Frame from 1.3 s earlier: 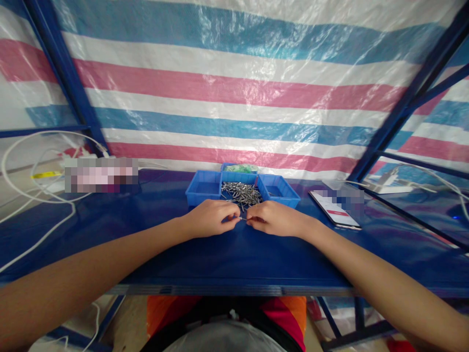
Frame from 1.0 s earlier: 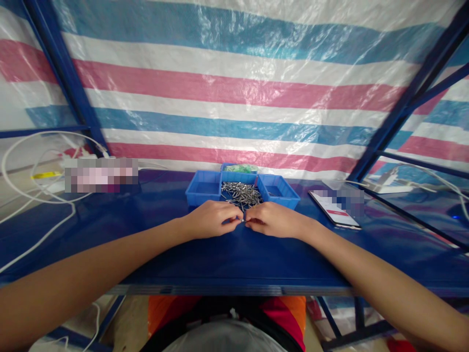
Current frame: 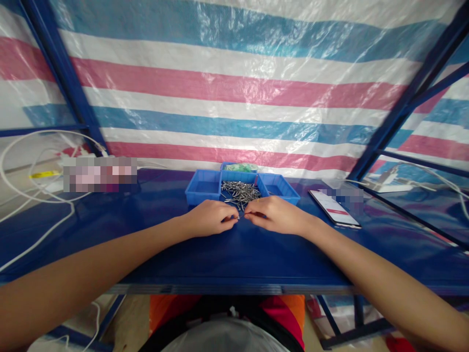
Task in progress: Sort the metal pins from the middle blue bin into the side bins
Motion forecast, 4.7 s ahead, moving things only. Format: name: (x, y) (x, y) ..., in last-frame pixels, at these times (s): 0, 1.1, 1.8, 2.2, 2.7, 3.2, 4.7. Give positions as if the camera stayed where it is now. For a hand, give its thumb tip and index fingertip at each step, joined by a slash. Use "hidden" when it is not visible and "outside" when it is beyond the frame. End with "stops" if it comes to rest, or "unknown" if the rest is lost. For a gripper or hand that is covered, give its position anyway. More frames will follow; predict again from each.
thin silver metal pin: (241, 217) (242, 218) (242, 209) (265, 185) hidden hidden hidden
thin silver metal pin: hidden hidden hidden hidden hidden (247, 207) (242, 216)
right hand: (248, 218)/(246, 221) (249, 224)/(251, 228) (252, 211)/(251, 216) (270, 188)/(272, 192) (259, 194)/(257, 197) (253, 211)/(257, 213) (250, 219)/(249, 224)

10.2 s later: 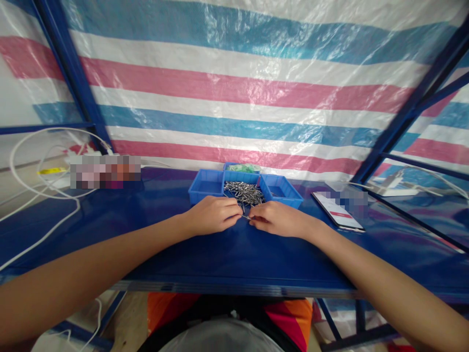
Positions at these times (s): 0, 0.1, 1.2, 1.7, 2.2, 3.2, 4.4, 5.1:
left hand: (240, 216)/(238, 217) (239, 215)/(237, 216) (231, 219)/(229, 220) (234, 224)/(233, 222) (235, 214)/(232, 216) (234, 221)/(237, 221) (235, 220)/(232, 222) (240, 217)/(239, 216)

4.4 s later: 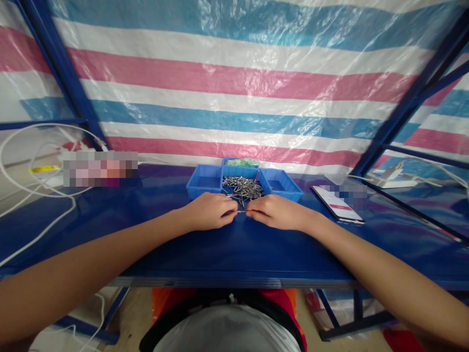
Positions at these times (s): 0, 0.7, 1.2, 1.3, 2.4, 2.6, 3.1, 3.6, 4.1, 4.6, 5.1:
left hand: (234, 215)/(231, 217) (240, 211)/(239, 211) (234, 215)/(232, 216) (234, 214)/(233, 215) (242, 214)/(243, 214) (237, 215)/(239, 213) (238, 216)/(238, 215) (235, 213)/(233, 215) (234, 210)/(231, 212) (236, 209)/(233, 211) (237, 208)/(233, 209)

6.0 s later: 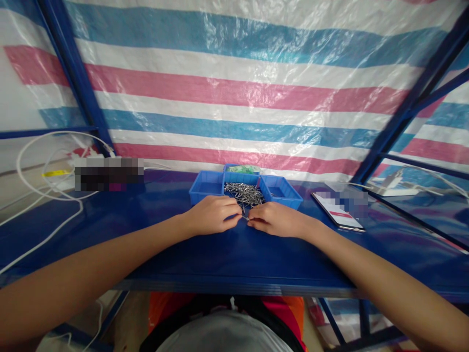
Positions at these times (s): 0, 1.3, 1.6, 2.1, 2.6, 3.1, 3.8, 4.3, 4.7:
left hand: (240, 216)/(237, 217) (239, 218)/(237, 221) (237, 217)/(236, 220) (241, 215)/(240, 217) (238, 216)/(234, 218) (238, 222)/(239, 226) (237, 224)/(239, 227) (236, 217)/(235, 220) (237, 219)/(238, 224)
right hand: (250, 224)/(254, 229) (253, 220)/(256, 225) (249, 222)/(255, 225) (249, 222)/(253, 225) (253, 222)/(259, 228) (250, 230)/(244, 226) (251, 221)/(250, 220) (252, 221)/(256, 227) (252, 221)/(253, 224)

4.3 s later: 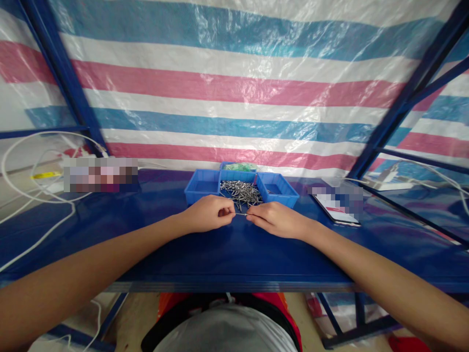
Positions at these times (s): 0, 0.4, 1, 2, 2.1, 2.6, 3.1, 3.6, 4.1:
thin silver metal pin: (241, 214) (242, 218) (241, 216) hidden hidden (241, 211) (238, 224) (239, 219) (242, 220)
left hand: (231, 216)/(231, 218) (233, 218)/(233, 223) (230, 216)/(232, 222) (230, 221)/(228, 224) (230, 220)/(228, 224) (231, 220)/(228, 222) (233, 225)/(231, 226) (234, 220)/(228, 224) (238, 222)/(233, 226)
right hand: (248, 219)/(252, 225) (248, 219)/(249, 222) (250, 214)/(247, 219) (242, 224)/(234, 214) (242, 225)/(235, 216) (251, 212)/(247, 216) (241, 225)/(246, 225) (247, 222)/(246, 223) (249, 222)/(249, 229)

